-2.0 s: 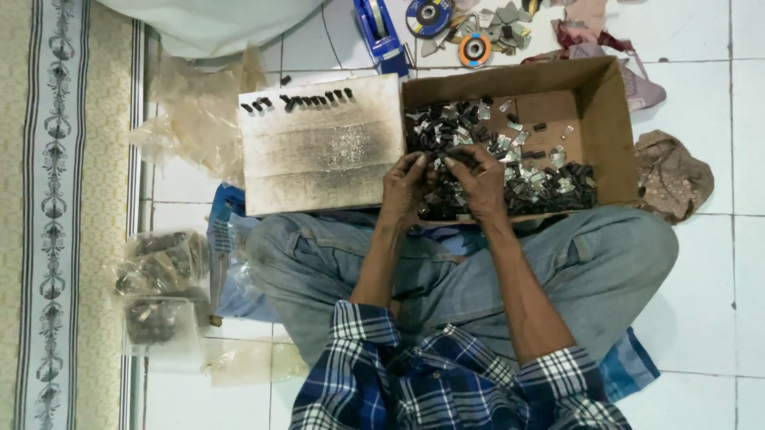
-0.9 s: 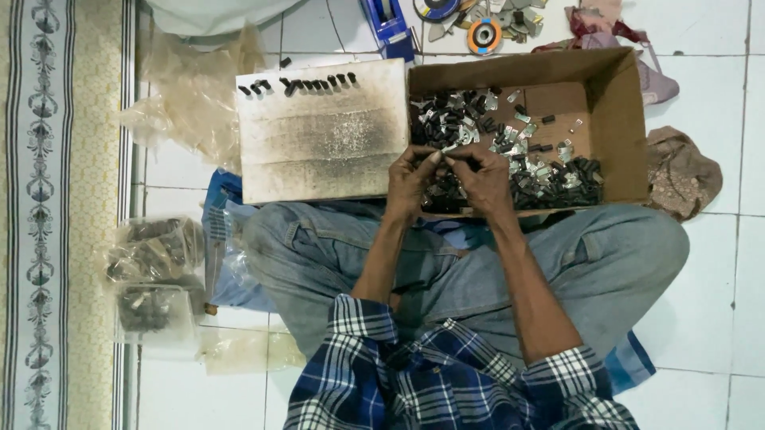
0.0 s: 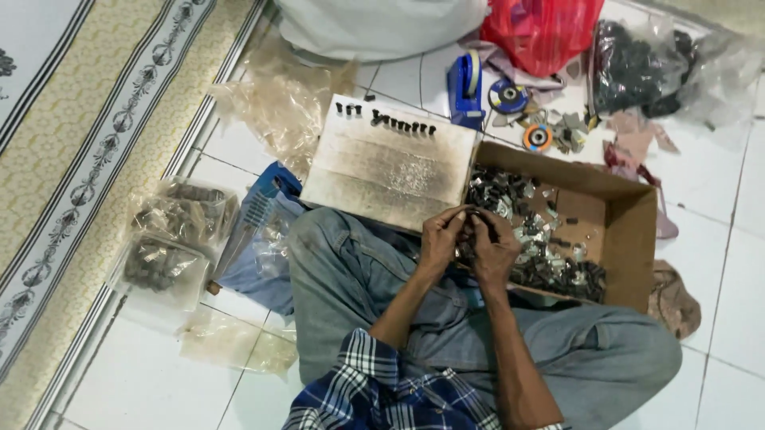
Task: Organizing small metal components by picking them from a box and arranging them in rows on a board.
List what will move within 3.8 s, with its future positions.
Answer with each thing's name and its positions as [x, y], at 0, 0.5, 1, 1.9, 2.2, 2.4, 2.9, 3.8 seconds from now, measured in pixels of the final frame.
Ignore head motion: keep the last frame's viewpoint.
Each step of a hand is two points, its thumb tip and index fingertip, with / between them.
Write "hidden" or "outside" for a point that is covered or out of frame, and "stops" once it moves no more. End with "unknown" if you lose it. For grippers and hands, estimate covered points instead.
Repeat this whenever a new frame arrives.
small black metal component: [467, 210] [432, 156] [417, 150] [425, 151] [420, 141] stops
left hand: [463, 215]/[468, 208] [416, 184]/[416, 161] [413, 181]/[413, 153] [418, 184]/[420, 161] [424, 190]/[426, 172] [428, 195]/[427, 179] [462, 249]/[472, 242] [473, 243]/[484, 229]
right hand: [477, 215]/[478, 210] [431, 155]/[431, 149] [423, 150]/[424, 143] [430, 161]/[430, 142] [448, 176]/[448, 162] [490, 212]/[488, 203] [481, 238]/[480, 223] [492, 235]/[491, 231]

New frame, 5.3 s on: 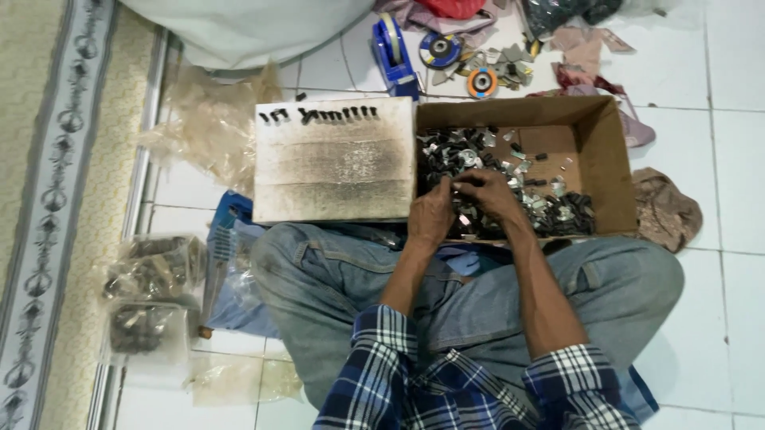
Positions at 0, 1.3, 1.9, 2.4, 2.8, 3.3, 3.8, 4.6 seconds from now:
small black metal component: [453, 183] [455, 174] [442, 173] [424, 183] [422, 192] [405, 193] [381, 154] [371, 109]
left hand: [442, 202]/[446, 180] [448, 183]/[450, 171] [437, 183]/[433, 173] [421, 193]/[416, 182] [420, 199]/[416, 190] [403, 201]/[402, 191] [382, 172]/[368, 152] [384, 150]/[367, 112]
right hand: [455, 187]/[456, 179] [464, 171]/[466, 163] [450, 174]/[451, 162] [432, 187]/[431, 181] [432, 196]/[429, 193] [412, 200]/[409, 192] [390, 154]/[387, 146] [380, 114]/[376, 99]

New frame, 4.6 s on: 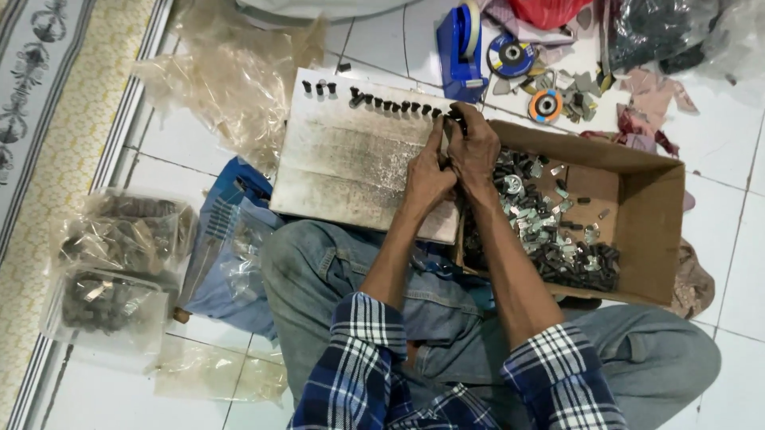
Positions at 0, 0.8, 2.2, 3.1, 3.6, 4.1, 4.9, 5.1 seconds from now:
left hand: [454, 168]/[445, 118] [465, 163]/[441, 118] [480, 210]/[489, 203] [495, 228]/[483, 232] [489, 232]/[493, 225] [494, 232]/[487, 237] stops
right hand: [452, 120]/[455, 103] [458, 121]/[461, 100] [501, 235]/[503, 228] [488, 248]/[494, 233] [522, 247]/[518, 239] [515, 239]/[508, 227] [514, 226]/[512, 221] [517, 224]/[514, 211]

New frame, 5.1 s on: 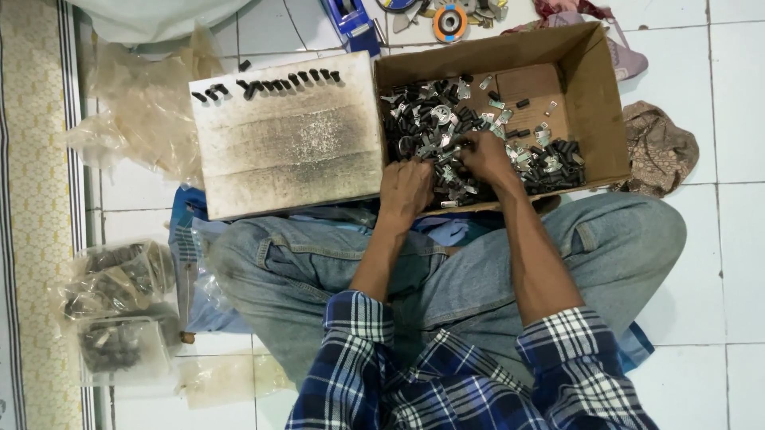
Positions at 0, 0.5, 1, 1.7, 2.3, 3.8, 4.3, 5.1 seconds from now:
left hand: [427, 173]/[424, 182] [427, 173]/[424, 182] [429, 168]/[426, 171] [426, 175]/[423, 184] [421, 180]/[421, 184] [442, 161]/[440, 154] [436, 152]/[439, 146] [434, 151]/[438, 149]
right hand: [459, 157]/[455, 146] [463, 138]/[463, 124] [499, 115]/[503, 106] [489, 134]/[482, 128] [467, 139]/[465, 139] [464, 163]/[461, 155] [467, 154]/[465, 146] [473, 149]/[472, 140]

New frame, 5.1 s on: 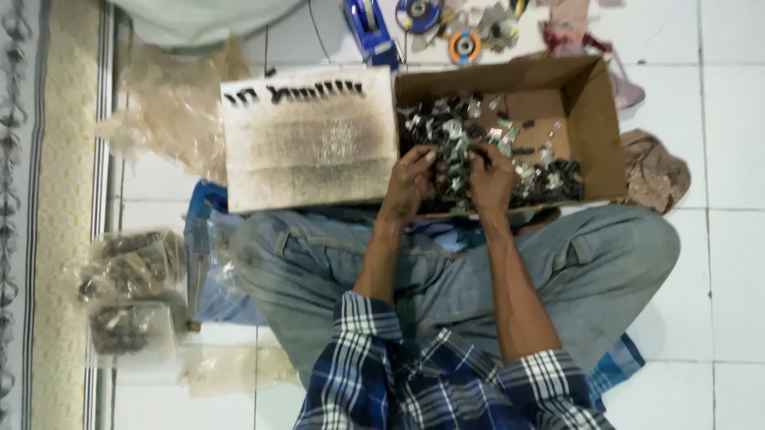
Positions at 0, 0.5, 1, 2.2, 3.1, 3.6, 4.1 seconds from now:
small black metal component: [471, 148] [474, 143] [455, 155] [453, 157] [446, 168] [394, 189] [363, 107]
left hand: [435, 152]/[440, 150] [448, 152]/[450, 148] [448, 161]/[448, 154] [449, 163]/[449, 158] [443, 175]/[443, 169] [388, 196]/[382, 180] [365, 151]/[350, 118]
right hand: [473, 152]/[472, 143] [479, 149]/[482, 141] [463, 161]/[465, 153] [455, 163]/[458, 162] [447, 179]/[455, 169] [402, 192]/[405, 187] [366, 111]/[366, 106]

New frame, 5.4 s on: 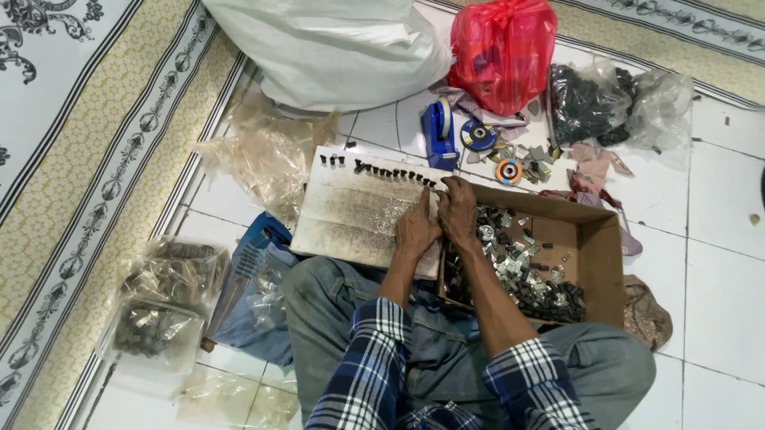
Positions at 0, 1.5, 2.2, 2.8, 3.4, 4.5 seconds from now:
left hand: [432, 220]/[426, 189] [477, 276]/[476, 275] [480, 272]/[478, 278] [480, 269]/[477, 275] [483, 265]/[480, 254] [496, 265]/[490, 252]
right hand: [441, 190]/[442, 181] [494, 255]/[494, 244] [498, 273]/[500, 277] [493, 271]/[498, 279] [496, 254]/[496, 252] [502, 253]/[499, 250]

